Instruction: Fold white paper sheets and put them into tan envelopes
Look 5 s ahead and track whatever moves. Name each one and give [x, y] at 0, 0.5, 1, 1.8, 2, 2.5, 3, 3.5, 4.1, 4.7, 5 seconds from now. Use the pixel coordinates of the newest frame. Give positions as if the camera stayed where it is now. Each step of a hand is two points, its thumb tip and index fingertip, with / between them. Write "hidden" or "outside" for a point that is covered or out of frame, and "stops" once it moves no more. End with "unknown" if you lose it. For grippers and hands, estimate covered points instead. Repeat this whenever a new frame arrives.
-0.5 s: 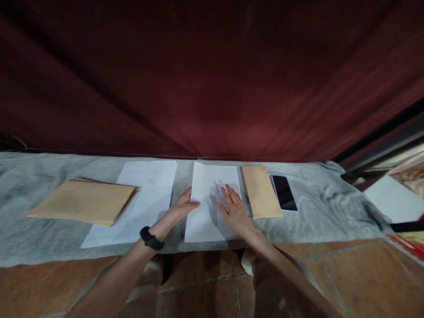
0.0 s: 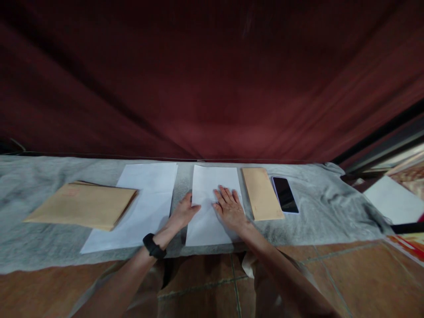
white paper sheet: [215, 201] [215, 204] [216, 204] [216, 204] [216, 204] [216, 204] [216, 193] [215, 198] [218, 193] [216, 186] [216, 185]
left hand: [200, 206]/[200, 198] [198, 197]/[195, 189] [201, 203]/[198, 189] [210, 192]/[213, 182] [210, 193]/[213, 183] [210, 195]/[213, 185] [204, 196]/[210, 193] [195, 225]/[207, 211] [198, 207]/[196, 212] [194, 188]/[193, 194] [193, 186]/[193, 190]
right hand: [215, 205]/[215, 192] [214, 206]/[213, 192] [224, 207]/[226, 192] [229, 250]/[220, 220] [232, 249]/[220, 226] [233, 243]/[218, 229] [242, 208]/[237, 203] [239, 213]/[233, 209] [239, 206]/[246, 212] [237, 189]/[238, 189] [236, 187]/[239, 188]

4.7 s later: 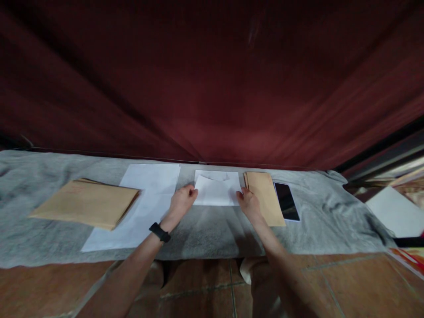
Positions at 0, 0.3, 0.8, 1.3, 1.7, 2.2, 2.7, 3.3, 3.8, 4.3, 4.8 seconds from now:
left hand: [196, 191]/[195, 196] [195, 189]/[194, 192] [197, 186]/[194, 187] [197, 183]/[194, 185] [198, 183]/[194, 183] [198, 183]/[195, 183] [212, 186]/[212, 176] [215, 188]/[216, 178] [208, 185]/[204, 175] [220, 191]/[220, 181] [212, 187]/[212, 176]
right hand: [239, 194]/[240, 194] [238, 192]/[240, 192] [237, 188]/[240, 189] [238, 185]/[240, 185] [234, 186]/[236, 177] [218, 191]/[221, 181] [218, 191]/[221, 181] [217, 187]/[217, 178] [225, 185]/[229, 176] [225, 183]/[229, 175] [220, 184]/[223, 175]

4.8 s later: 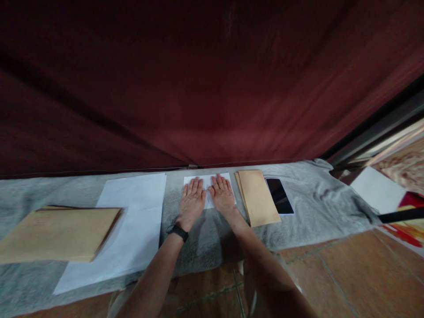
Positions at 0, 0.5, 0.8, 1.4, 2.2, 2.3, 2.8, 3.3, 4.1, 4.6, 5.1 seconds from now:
left hand: [203, 192]/[202, 181] [199, 191]/[192, 180] [196, 191]/[189, 180] [210, 199]/[211, 188] [197, 201]/[194, 187] [197, 201]/[193, 187] [197, 200]/[190, 187] [211, 197]/[210, 188] [203, 192]/[197, 181] [212, 199]/[211, 186] [216, 201]/[215, 189]
right hand: [211, 188]/[214, 178] [217, 189]/[222, 178] [217, 190]/[222, 178] [215, 192]/[216, 181] [217, 197]/[224, 184] [218, 197]/[225, 184] [207, 210]/[208, 194] [210, 213]/[210, 199] [228, 200]/[231, 189] [229, 196]/[233, 186] [231, 196]/[234, 186]

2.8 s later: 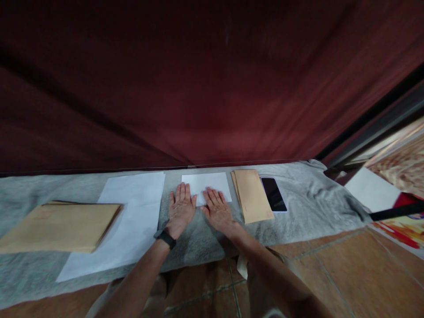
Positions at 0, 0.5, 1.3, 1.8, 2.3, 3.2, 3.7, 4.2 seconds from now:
white paper sheet: [205, 190] [204, 189] [206, 189] [205, 189] [205, 189] [205, 188] [208, 197] [207, 198]
left hand: [193, 197]/[187, 186] [207, 194]/[206, 186] [199, 190]/[194, 180] [207, 196]/[207, 185] [212, 198]/[211, 187] [193, 183]/[190, 177] [199, 190]/[200, 183] [216, 204]/[218, 192]
right hand: [202, 207]/[204, 192] [205, 210]/[206, 196] [223, 198]/[226, 187] [224, 194]/[228, 185] [226, 194]/[229, 185] [224, 194]/[222, 191] [219, 210]/[218, 206] [224, 210]/[221, 208]

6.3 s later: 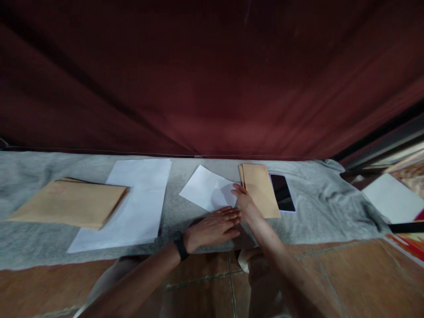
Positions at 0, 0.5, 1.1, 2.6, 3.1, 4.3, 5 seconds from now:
white paper sheet: [209, 190] [218, 177] [210, 192] [208, 195] stops
left hand: [239, 234]/[244, 224] [205, 177]/[212, 177] [206, 187]/[205, 184] [213, 192]/[214, 180] [210, 192]/[207, 179] [216, 209]/[218, 195] [206, 228]/[203, 210]
right hand: [232, 192]/[233, 187] [234, 194]/[230, 176] [200, 228]/[192, 226] [216, 201]/[215, 188] [222, 198]/[223, 184] [219, 203]/[220, 189] [214, 214]/[215, 197]

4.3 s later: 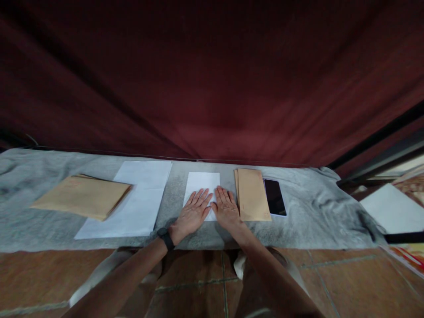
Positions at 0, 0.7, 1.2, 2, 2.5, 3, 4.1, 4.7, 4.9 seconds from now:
left hand: [209, 209]/[212, 196] [198, 226]/[197, 209] [219, 197]/[220, 188] [201, 221]/[205, 202] [195, 222]/[207, 207] [194, 220]/[199, 219] [187, 199]/[185, 206] [186, 197]/[184, 203] [187, 206]/[187, 210]
right hand: [213, 203]/[215, 190] [207, 214]/[210, 198] [207, 217]/[210, 203] [219, 223]/[210, 209] [222, 222]/[208, 208] [216, 218]/[209, 215] [219, 198]/[220, 199] [218, 194]/[218, 196] [216, 198]/[214, 202]

